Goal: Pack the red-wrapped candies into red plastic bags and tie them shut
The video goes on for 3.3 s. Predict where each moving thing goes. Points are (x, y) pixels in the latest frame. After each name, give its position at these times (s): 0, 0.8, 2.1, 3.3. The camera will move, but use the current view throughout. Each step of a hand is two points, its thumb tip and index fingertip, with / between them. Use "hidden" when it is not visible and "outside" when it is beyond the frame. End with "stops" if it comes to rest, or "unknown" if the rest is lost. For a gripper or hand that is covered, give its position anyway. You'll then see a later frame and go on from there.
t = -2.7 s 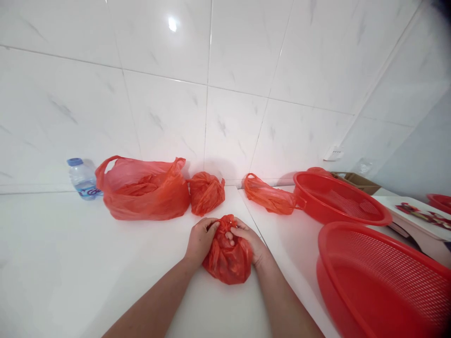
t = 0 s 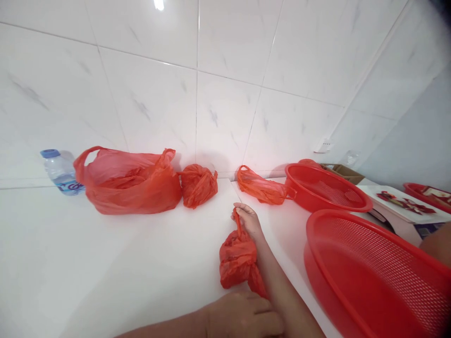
small red plastic bag of candies: (238, 260) (220, 240) (216, 230) (211, 253)
left hand: outside (217, 225)/(218, 221) (190, 223)/(196, 222) (182, 272)/(186, 263)
right hand: (237, 208)/(236, 205) (235, 208)/(231, 209) (245, 212)/(240, 216) (238, 224)/(237, 222)

